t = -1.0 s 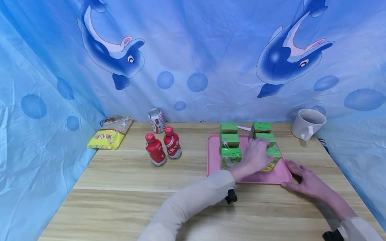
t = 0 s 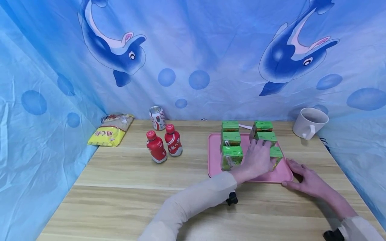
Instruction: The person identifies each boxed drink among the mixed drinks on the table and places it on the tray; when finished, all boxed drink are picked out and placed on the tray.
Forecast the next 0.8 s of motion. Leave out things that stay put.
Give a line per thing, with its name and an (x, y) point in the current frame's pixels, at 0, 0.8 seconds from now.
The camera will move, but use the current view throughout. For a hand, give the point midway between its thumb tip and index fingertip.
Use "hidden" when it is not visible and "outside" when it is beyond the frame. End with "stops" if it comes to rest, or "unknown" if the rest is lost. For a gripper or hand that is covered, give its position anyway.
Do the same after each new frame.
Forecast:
left hand: (273, 154) (202, 126)

